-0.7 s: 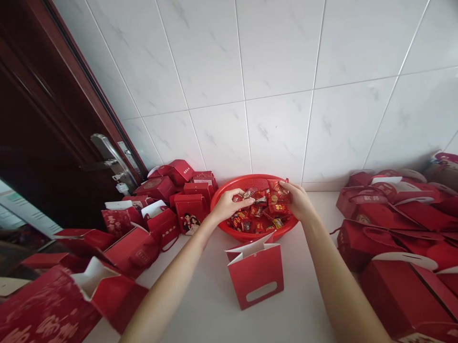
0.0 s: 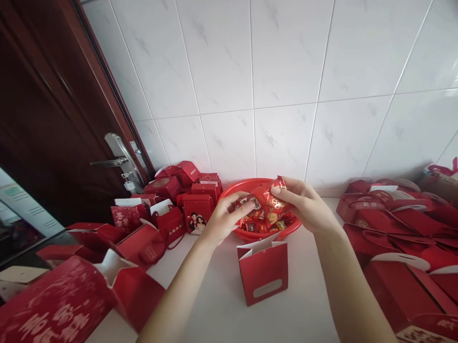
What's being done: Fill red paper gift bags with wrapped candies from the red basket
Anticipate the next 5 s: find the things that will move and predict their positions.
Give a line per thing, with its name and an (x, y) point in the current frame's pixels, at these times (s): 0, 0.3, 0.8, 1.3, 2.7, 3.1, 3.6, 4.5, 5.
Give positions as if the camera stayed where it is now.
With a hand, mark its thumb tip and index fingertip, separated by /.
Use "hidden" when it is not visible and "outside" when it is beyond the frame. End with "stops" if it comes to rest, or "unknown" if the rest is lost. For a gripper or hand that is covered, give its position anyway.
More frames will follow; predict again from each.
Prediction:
red paper gift bag with oval window: (264, 271) (264, 271) (261, 267) (256, 260) (252, 259) stops
large red and gold snack packet: (273, 197) (284, 200) (292, 246) (289, 246) (292, 239) (299, 236) (291, 229) stops
maroon candy packet with white lettering: (251, 203) (242, 203) (249, 245) (252, 226) (249, 217) (256, 216) (260, 213) (260, 208) (259, 203)
small red and silver candy: hidden hidden (227, 237) (236, 225) hidden (233, 218) (235, 218) (233, 214) (232, 213)
left hand: (255, 202)/(255, 201) (241, 206)/(242, 212) (250, 245)/(254, 244) (254, 225)/(254, 226) (241, 210)/(252, 206) (237, 203)/(244, 199) (259, 218)/(258, 216) (253, 214)/(254, 196) (252, 210)/(251, 195)
right hand: (271, 188)/(266, 191) (285, 191)/(282, 198) (289, 255)/(275, 250) (283, 254)/(270, 249) (257, 218)/(267, 226) (264, 219)/(275, 225) (261, 205)/(268, 212) (264, 197)/(273, 210) (265, 206)/(270, 212)

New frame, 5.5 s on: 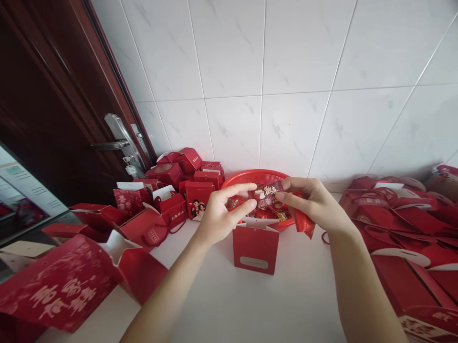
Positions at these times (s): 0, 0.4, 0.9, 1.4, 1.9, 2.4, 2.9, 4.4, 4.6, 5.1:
large red and gold snack packet: (303, 219) (293, 225) (288, 230) (280, 235) (288, 228) (296, 228) (299, 228) (299, 226) (297, 234) (287, 235)
maroon candy packet with white lettering: (268, 194) (261, 214) hidden hidden hidden hidden hidden hidden hidden hidden
small red and silver candy: (235, 202) (229, 215) (233, 215) (248, 210) (256, 203) (258, 205) (259, 199) (260, 197) (268, 214) (259, 218)
orange-red candy with yellow lettering: hidden hidden hidden (239, 226) (235, 223) hidden hidden hidden (227, 204) (233, 213)
left hand: (255, 200)/(255, 186) (245, 218)/(251, 219) (245, 223)/(250, 220) (251, 192)/(266, 199) (257, 205)/(262, 203) (258, 212)/(240, 228) (252, 200)/(257, 198) (251, 197)/(252, 188) (235, 186)/(242, 194) (245, 219)/(255, 219)
right hand: (274, 193)/(281, 203) (269, 206)/(275, 219) (266, 209)/(270, 220) (256, 212)/(257, 223) (263, 204)/(264, 213) (265, 202)/(265, 211) (267, 188)/(275, 217) (267, 196)/(273, 206) (268, 212)/(272, 222) (270, 214)/(271, 225)

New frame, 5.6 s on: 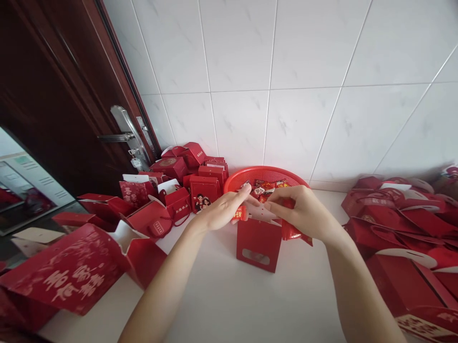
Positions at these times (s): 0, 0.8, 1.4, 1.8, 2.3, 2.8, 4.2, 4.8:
large red and gold snack packet: (294, 229) (296, 219) (300, 219) (303, 221) (307, 222) (306, 222) (301, 224) (296, 225)
orange-red candy with yellow lettering: (240, 213) (262, 193) (266, 191) (264, 186) (266, 190) (267, 190) (265, 201) (266, 207)
left hand: (252, 186)/(261, 208) (256, 190)/(262, 188) (262, 193)/(262, 194) (257, 191)/(257, 188) (254, 192)/(260, 190) (264, 196)/(261, 187) (263, 212)/(264, 189) (253, 215)/(260, 211)
right hand: (268, 203)/(267, 215) (271, 189)/(272, 197) (272, 188)/(275, 196) (276, 181)/(273, 194) (279, 186)/(282, 197) (279, 185)/(283, 198) (273, 196)/(274, 204) (275, 204)/(272, 212)

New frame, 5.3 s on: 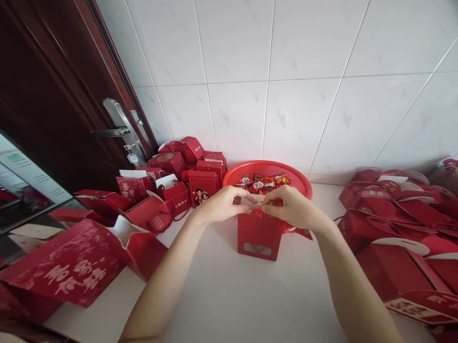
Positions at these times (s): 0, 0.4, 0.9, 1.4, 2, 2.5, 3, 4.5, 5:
large red and gold snack packet: (296, 226) (291, 196) (273, 183) (263, 189) (264, 210) (264, 212) hidden hidden hidden
left hand: (252, 209)/(262, 203) (252, 208)/(259, 204) (253, 208)/(259, 204) (253, 211)/(259, 208) (251, 220)/(261, 202) (251, 221)/(264, 201) (252, 221)/(265, 202) (255, 215)/(265, 210) (267, 213)/(269, 208)
right hand: (264, 207)/(262, 216) (284, 168)/(279, 176) (273, 184)/(276, 171) (267, 195)/(261, 191) (267, 208)/(253, 199) (261, 213)/(251, 210) (256, 218)/(262, 231) (265, 206)/(264, 217) unknown

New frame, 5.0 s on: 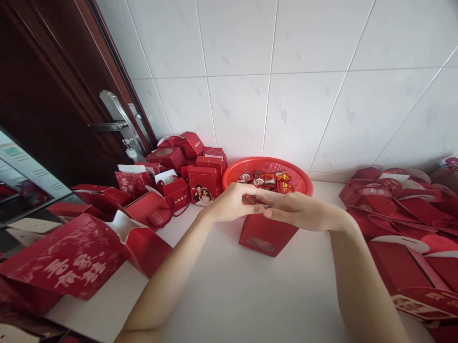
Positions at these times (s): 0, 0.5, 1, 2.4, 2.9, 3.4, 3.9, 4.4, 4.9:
red paper gift bag with oval window: (266, 230) (272, 234) (274, 237) (276, 236) (276, 235) (277, 236) (278, 237) (278, 235) (277, 232)
left hand: (268, 210)/(270, 204) (262, 214)/(267, 207) (269, 222)/(272, 212) (272, 218)/(277, 207) (272, 219)/(276, 209) (273, 221)/(281, 207) (274, 221)/(280, 209) (274, 221)/(279, 210) (268, 215)/(276, 209)

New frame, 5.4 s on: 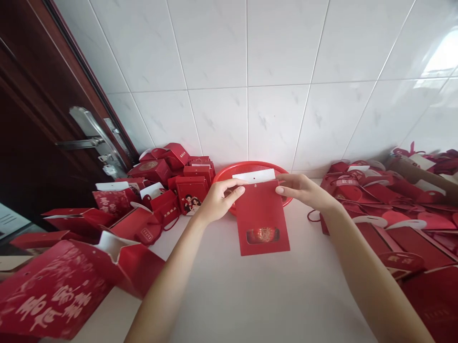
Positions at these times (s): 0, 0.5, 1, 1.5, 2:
left hand: (246, 187)/(252, 184) (242, 181)/(235, 160) (247, 183)/(246, 180) (244, 185)/(247, 182) (247, 187)/(246, 176)
right hand: (275, 189)/(266, 187) (271, 182)/(273, 191) (271, 182)/(262, 176) (270, 184)/(263, 179) (270, 184)/(263, 183)

